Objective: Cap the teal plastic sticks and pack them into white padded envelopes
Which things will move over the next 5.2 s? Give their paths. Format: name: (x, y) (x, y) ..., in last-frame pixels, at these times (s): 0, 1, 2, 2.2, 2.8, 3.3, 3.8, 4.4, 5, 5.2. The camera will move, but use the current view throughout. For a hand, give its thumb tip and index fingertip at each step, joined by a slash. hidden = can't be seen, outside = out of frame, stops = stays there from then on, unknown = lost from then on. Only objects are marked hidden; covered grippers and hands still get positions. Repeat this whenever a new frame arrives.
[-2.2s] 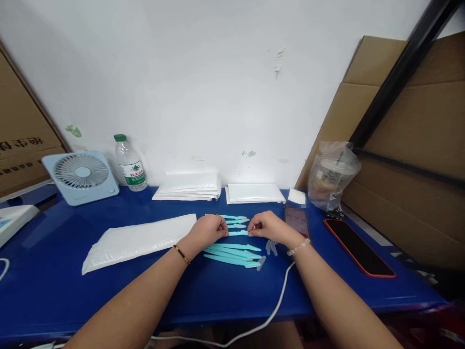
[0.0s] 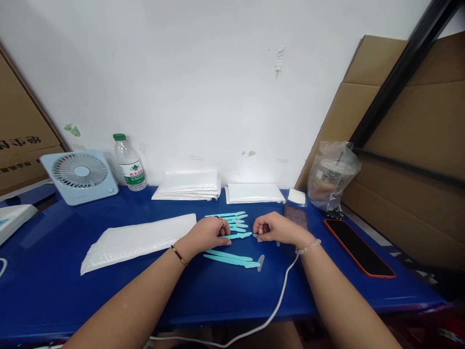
teal plastic stick: (235, 237) (236, 220) hidden hidden hidden hidden hidden hidden hidden hidden
teal plastic stick: hidden (226, 246) (235, 245) (234, 239) (237, 229) (233, 226) (235, 227) hidden hidden hidden
teal plastic stick: (229, 255) (229, 255) (229, 255) (229, 255) (229, 255) (229, 255) (229, 255) (233, 246) (234, 225) (235, 224)
clear plastic cap: (278, 243) (278, 243) (278, 243) (278, 243) (278, 243) (278, 243) (271, 238) (265, 234) (250, 215) (246, 217)
clear plastic cap: (256, 235) (249, 220) hidden hidden hidden hidden hidden hidden hidden hidden
clear plastic cap: hidden (263, 233) (257, 231) (250, 233) (249, 230) (247, 226) (246, 229) hidden hidden hidden
left hand: (231, 242)/(228, 238) (230, 222)/(226, 227) (234, 245)/(230, 243) (231, 237)/(226, 240) (232, 229)/(228, 231) (227, 225)/(223, 228) (230, 227)/(227, 230) (232, 245)/(229, 248) (234, 227)/(231, 229) (235, 227)/(231, 229)
right hand: (257, 241)/(256, 236) (254, 221)/(251, 219) (266, 231)/(265, 233) (256, 234)/(255, 230) (248, 236)/(250, 237) (251, 228)/(252, 230) (244, 230)/(244, 229) (271, 235)/(268, 234) (256, 210)/(256, 209) (255, 212)/(256, 212)

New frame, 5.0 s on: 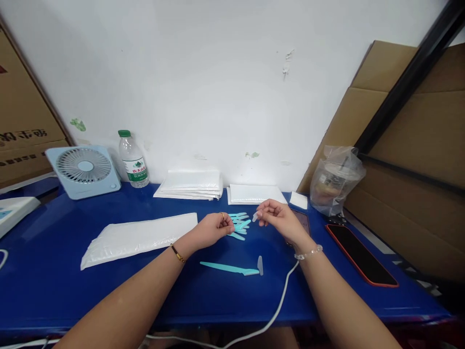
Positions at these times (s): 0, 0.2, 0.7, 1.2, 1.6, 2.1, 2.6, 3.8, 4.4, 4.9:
white padded envelope: (139, 238) (139, 238) (139, 238) (139, 238) (139, 238) (139, 238) (139, 238) (139, 238) (150, 229) (190, 246)
bunch of teal plastic sticks: (237, 222) (237, 222) (237, 222) (237, 222) (237, 222) (231, 231) (230, 244) hidden outside hidden
teal plastic stick: (230, 269) (230, 269) (230, 269) (234, 253) (237, 246) hidden hidden hidden hidden hidden
clear plastic cap: (260, 266) (260, 266) (260, 266) (254, 253) (244, 247) hidden hidden hidden hidden hidden
left hand: (236, 228)/(232, 230) (236, 228)/(232, 230) (231, 229)/(230, 225) (235, 258)/(232, 255) (239, 249)/(237, 247) (231, 236)/(232, 229) (234, 239)/(234, 229) outside (155, 241)/(159, 215) (176, 216)/(191, 214)
right hand: (259, 211)/(259, 211) (258, 214)/(259, 214) (258, 257)/(252, 246) (257, 255)/(258, 253) (248, 248)/(247, 247) (235, 238)/(231, 227) (246, 240)/(241, 236) (242, 310)/(214, 286) (255, 238)/(249, 244) (266, 338)/(245, 315)

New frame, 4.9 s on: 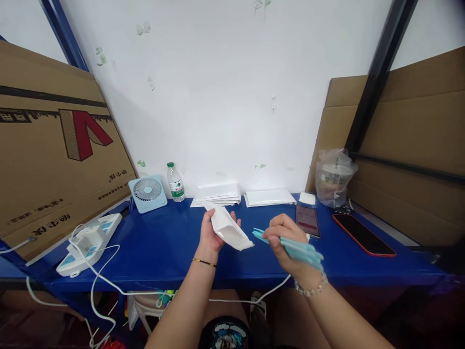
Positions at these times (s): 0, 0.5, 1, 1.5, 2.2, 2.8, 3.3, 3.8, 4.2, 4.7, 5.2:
white padded envelope: (227, 227) (237, 231) (242, 222) (237, 222) (238, 201) (263, 194) (267, 193) stops
white padded envelope: (217, 192) (217, 192) (217, 192) (217, 192) (217, 192) (217, 192) (212, 206) (222, 201) (235, 190) (211, 183) (207, 218)
bunch of teal plastic sticks: (289, 247) (260, 227) hidden hidden hidden hidden hidden hidden hidden hidden hidden
bunch of teal plastic sticks: hidden hidden hidden hidden hidden hidden hidden hidden (258, 226) (256, 214) (251, 231)
left hand: (217, 210)/(225, 209) (241, 219)/(245, 214) (236, 211)/(242, 208) (230, 213)/(235, 212) (217, 209)/(224, 205) (220, 203)/(222, 205) (200, 197)/(209, 198) (219, 190)/(222, 189) (246, 186)/(244, 182) (219, 177)/(221, 175) (226, 224)/(220, 203)
right hand: (269, 237)/(263, 240) (240, 231)/(243, 232) (249, 235)/(245, 220) (251, 221)/(250, 223) (262, 202)/(259, 203) (259, 186)/(261, 186) (235, 202)/(230, 200) (264, 211)/(254, 210) (256, 212)/(254, 216) (261, 205)/(264, 214) (260, 213)/(264, 223)

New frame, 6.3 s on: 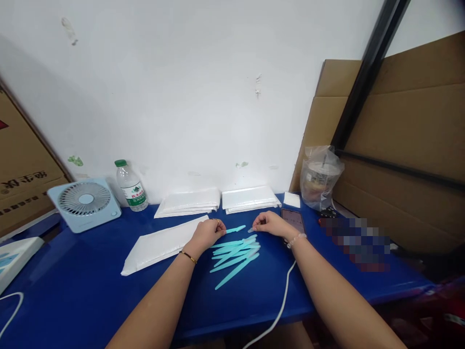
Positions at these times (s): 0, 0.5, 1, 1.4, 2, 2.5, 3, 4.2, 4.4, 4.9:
teal plastic stick: hidden (240, 240) (240, 234) (238, 229) (237, 232) (236, 231) hidden hidden hidden hidden
left hand: (224, 232)/(224, 230) (234, 239)/(229, 242) (236, 234)/(233, 236) (232, 230)/(230, 233) (235, 235)/(231, 230) (230, 234)/(228, 221) (239, 242)/(237, 239) (241, 255)/(235, 250) (238, 249)/(234, 249) (243, 260)/(237, 255)
right hand: (254, 228)/(255, 228) (255, 236)/(255, 233) (253, 231)/(254, 231) (253, 224)/(254, 226) (252, 243)/(253, 239) (256, 233)/(257, 231) (253, 242)/(255, 241) (255, 254)/(256, 248) (254, 245)/(256, 243) (257, 260)/(258, 254)

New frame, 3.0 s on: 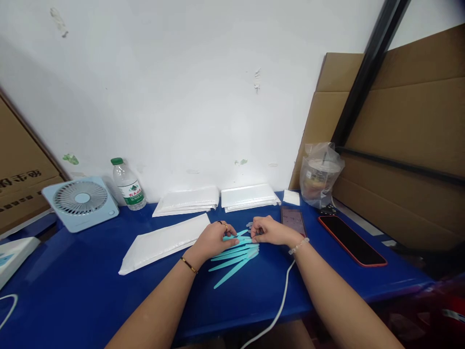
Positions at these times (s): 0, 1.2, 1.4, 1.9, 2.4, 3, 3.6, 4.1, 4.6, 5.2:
bunch of teal plastic sticks: (235, 254) (235, 254) (235, 254) (235, 254) (235, 254) (235, 254) (235, 254) (235, 254) (235, 254) (241, 246)
teal plastic stick: (233, 271) (233, 271) (233, 271) (234, 270) (238, 242) hidden hidden hidden hidden hidden
teal plastic stick: hidden (233, 266) (233, 266) (233, 266) (233, 266) (240, 241) (229, 227) (231, 230) (236, 232) (239, 232)
clear plastic cap: hidden hidden hidden hidden (260, 271) (253, 234) (259, 213) (251, 220) hidden hidden
left hand: (238, 240)/(236, 237) (240, 254)/(234, 249) (236, 247)/(233, 248) (242, 259)/(236, 254) (234, 244)/(230, 246) (238, 245)/(236, 247) (232, 231)/(228, 233) (233, 231)/(227, 232) (234, 233)/(231, 229) (239, 252)/(242, 245)
right hand: (252, 241)/(254, 240) (254, 253)/(255, 247) (253, 244)/(255, 241) (256, 259)/(257, 253) (257, 237)/(259, 236) (257, 239)/(250, 232) (265, 213)/(263, 212) (256, 218)/(254, 219) (248, 229)/(247, 229) (247, 227)/(245, 228)

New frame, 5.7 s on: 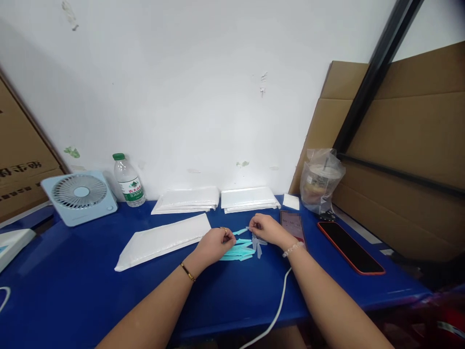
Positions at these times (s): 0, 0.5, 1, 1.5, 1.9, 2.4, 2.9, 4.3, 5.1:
left hand: (235, 240)/(234, 245) (229, 234)/(230, 238) (227, 232)/(228, 234) (231, 235)/(232, 229) (236, 246)/(235, 250) (231, 248)/(232, 248) (228, 239)/(229, 243) (234, 244)/(230, 245) (232, 243)/(229, 244)
right hand: (251, 228)/(252, 229) (247, 233)/(245, 233) (247, 231)/(246, 231) (256, 224)/(251, 225) (258, 228)/(256, 229) (257, 227)/(255, 226) (250, 235)/(249, 237) (257, 242)/(259, 242) (252, 241)/(255, 242)

